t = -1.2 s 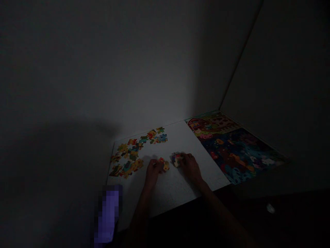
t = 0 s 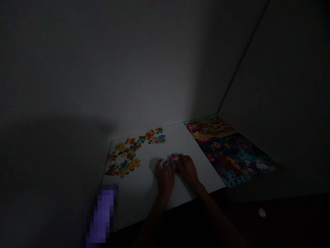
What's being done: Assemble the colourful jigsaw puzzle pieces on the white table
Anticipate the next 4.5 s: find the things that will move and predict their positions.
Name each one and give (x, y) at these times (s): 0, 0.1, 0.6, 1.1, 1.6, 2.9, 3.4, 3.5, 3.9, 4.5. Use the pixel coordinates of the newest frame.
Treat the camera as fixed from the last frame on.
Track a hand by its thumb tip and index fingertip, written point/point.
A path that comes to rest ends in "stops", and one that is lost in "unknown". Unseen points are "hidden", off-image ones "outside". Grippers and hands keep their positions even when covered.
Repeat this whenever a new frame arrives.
stack of colourful puzzle pieces: (175, 159) (175, 159) (175, 162) (173, 166) (170, 167) (175, 158) (176, 153) (175, 146) (173, 135) (174, 136)
left hand: (173, 166)/(170, 162) (173, 166)/(169, 160) (171, 165)/(168, 160) (170, 169)/(169, 162) (168, 169)/(164, 162) (166, 170)/(164, 161) (158, 153)/(160, 148) (159, 148)/(161, 142) (161, 145)/(162, 140) (162, 149)/(164, 140)
right hand: (176, 160)/(177, 155) (177, 161)/(177, 155) (175, 162)/(176, 158) (174, 169)/(177, 165) (172, 171)/(175, 167) (176, 163)/(175, 155) (174, 157)/(176, 151) (173, 149)/(175, 145) (171, 137)/(173, 132) (173, 137)/(176, 132)

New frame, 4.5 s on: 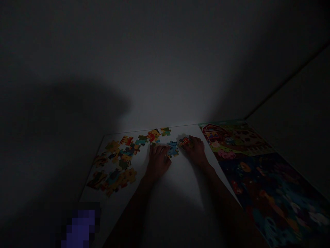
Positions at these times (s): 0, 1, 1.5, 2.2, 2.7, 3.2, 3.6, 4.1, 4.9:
blue puzzle piece with yellow edge: (173, 148) (167, 149) (165, 148) (166, 153) stops
blue puzzle piece with dark spot: hidden (151, 159) (153, 160) hidden hidden hidden hidden hidden (150, 171)
puzzle piece with round red patch: (154, 135) (154, 135) (154, 135) (154, 135) (152, 144) (150, 151) (149, 154) (149, 153) (146, 153)
orange-red puzzle piece: hidden hidden hidden hidden (153, 136) (154, 136) (154, 137) (156, 139) (182, 134)
left hand: (166, 158)/(170, 147) (144, 161)/(146, 156) (151, 155)/(153, 151) (153, 158)/(156, 157) (152, 156)/(155, 150) (148, 155)/(150, 152) (153, 155)/(147, 145) (150, 155)/(149, 144) (138, 149)/(142, 146)
right hand: (184, 144)/(188, 137) (168, 158)/(167, 152) (168, 157)/(167, 153) (160, 137)/(158, 133) (154, 145)/(153, 143) (159, 140)/(155, 134) (157, 142)/(156, 134) (156, 144)/(158, 133) (180, 135)/(184, 129)

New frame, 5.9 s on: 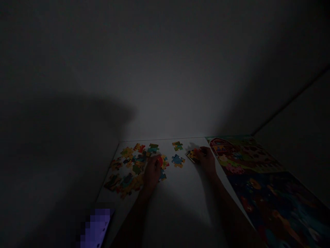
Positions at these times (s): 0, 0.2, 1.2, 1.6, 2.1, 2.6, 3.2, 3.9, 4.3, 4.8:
puzzle piece with round red patch: (161, 161) (164, 162) hidden hidden hidden (165, 166) stops
teal and green puzzle piece: (153, 149) (153, 149) (155, 149) (156, 148) (161, 144) (200, 149) (196, 151) hidden hidden hidden
left hand: (157, 161)/(161, 156) (160, 163)/(163, 157) (166, 167)/(169, 165) (165, 167)/(169, 164) (165, 166)/(169, 164) (163, 165)/(168, 162) (162, 164)/(167, 162) (145, 162)/(140, 155) (146, 162)/(141, 152) (150, 165)/(146, 153)
right hand: (196, 150)/(199, 148) (195, 151)/(197, 149) (156, 152)/(157, 147) (157, 151)/(159, 145) (160, 148)/(161, 139) (199, 149)/(204, 147) (199, 150)/(204, 152) (199, 152)/(203, 152) (200, 153)/(200, 153) (199, 153)/(199, 152)

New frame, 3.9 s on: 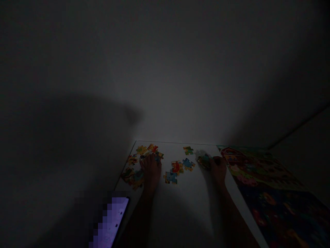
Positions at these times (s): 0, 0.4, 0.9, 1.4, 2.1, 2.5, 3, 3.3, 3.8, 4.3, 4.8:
yellow and teal puzzle piece: hidden hidden (162, 160) (175, 164) (188, 164) (206, 159) hidden hidden hidden hidden hidden
mustard yellow puzzle piece: hidden hidden hidden hidden (152, 182) (152, 182) (152, 182) (152, 182) (155, 189) (158, 197) (162, 206)
dark teal and orange puzzle piece: hidden hidden hidden hidden (140, 174) (140, 174) (140, 174) (140, 174) (151, 178) (161, 183) (171, 200)
green and white puzzle piece: hidden hidden hidden hidden (154, 169) (154, 169) (154, 169) (154, 169) (154, 171) (164, 169) (164, 169)
left hand: (157, 161)/(153, 154) (158, 161)/(155, 151) (162, 164)/(159, 153) (175, 168)/(174, 156) (184, 175)/(186, 164) (184, 176)/(187, 169) (191, 182)/(189, 170) (185, 173)/(187, 167) (161, 178)/(153, 169) (175, 194)/(178, 184) (175, 225)/(186, 215)
right hand: (211, 158)/(214, 158) (211, 159)/(211, 159) (210, 159)/(210, 158) (200, 161)/(199, 160) (192, 163)/(191, 159) (211, 157)/(214, 157) (208, 158)/(210, 158) (208, 159)/(209, 159) (208, 159)/(210, 159) (207, 158)/(210, 160) (206, 157)/(213, 157)

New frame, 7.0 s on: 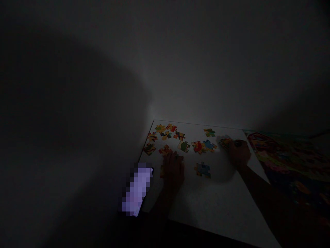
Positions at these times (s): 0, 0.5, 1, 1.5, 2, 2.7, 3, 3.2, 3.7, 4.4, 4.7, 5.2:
yellow puzzle piece: (160, 129) (160, 129) (160, 129) (157, 126) (160, 128) (219, 146) (222, 147) (223, 146) hidden hidden hidden hidden
red and yellow striped puzzle piece: (171, 127) (171, 127) (171, 127) (171, 127) (171, 127) (171, 127) (171, 127) (171, 127) (171, 127) (174, 127) (175, 127) (178, 126)
left hand: (179, 163)/(182, 157) (176, 148)/(170, 140) (177, 144)/(172, 137) (163, 132)/(162, 126) (162, 133)/(160, 126) (216, 145)/(222, 137) (219, 145)/(223, 141) (221, 145)/(223, 140) (182, 129)/(183, 125) unknown
right hand: (230, 140)/(235, 142) (230, 141)/(234, 141) (229, 141)/(235, 141) (229, 140)/(234, 142) (229, 140)/(234, 142) (223, 143)/(226, 140) (226, 143)/(226, 141) (223, 146)/(225, 141) (226, 144)/(225, 141) stops

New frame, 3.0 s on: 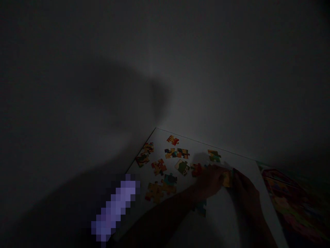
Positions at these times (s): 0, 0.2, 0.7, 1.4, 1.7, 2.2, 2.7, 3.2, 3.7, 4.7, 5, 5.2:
puzzle piece with round red patch: (197, 169) (197, 169) (197, 169) (197, 169) (197, 169) (197, 169) (197, 169) (197, 169) (197, 168) (197, 166) (193, 160) (193, 160)
red and yellow striped puzzle piece: (173, 140) (173, 140) (171, 139) (175, 140) (176, 140) (180, 140) (226, 168) (233, 172) hidden hidden hidden hidden
left hand: (223, 175)/(229, 171) (226, 176)/(229, 170) (184, 145)/(186, 140) unknown
right hand: (233, 175)/(233, 170) (228, 177)/(233, 170) (233, 176)/(233, 170) (233, 174)/(231, 168) (233, 174)/(231, 168) (233, 174)/(232, 168) (234, 174)/(232, 167) (237, 178)/(234, 175) (247, 174)/(240, 171) (235, 172)/(236, 172) (238, 173)/(237, 172) (238, 174)/(237, 172)

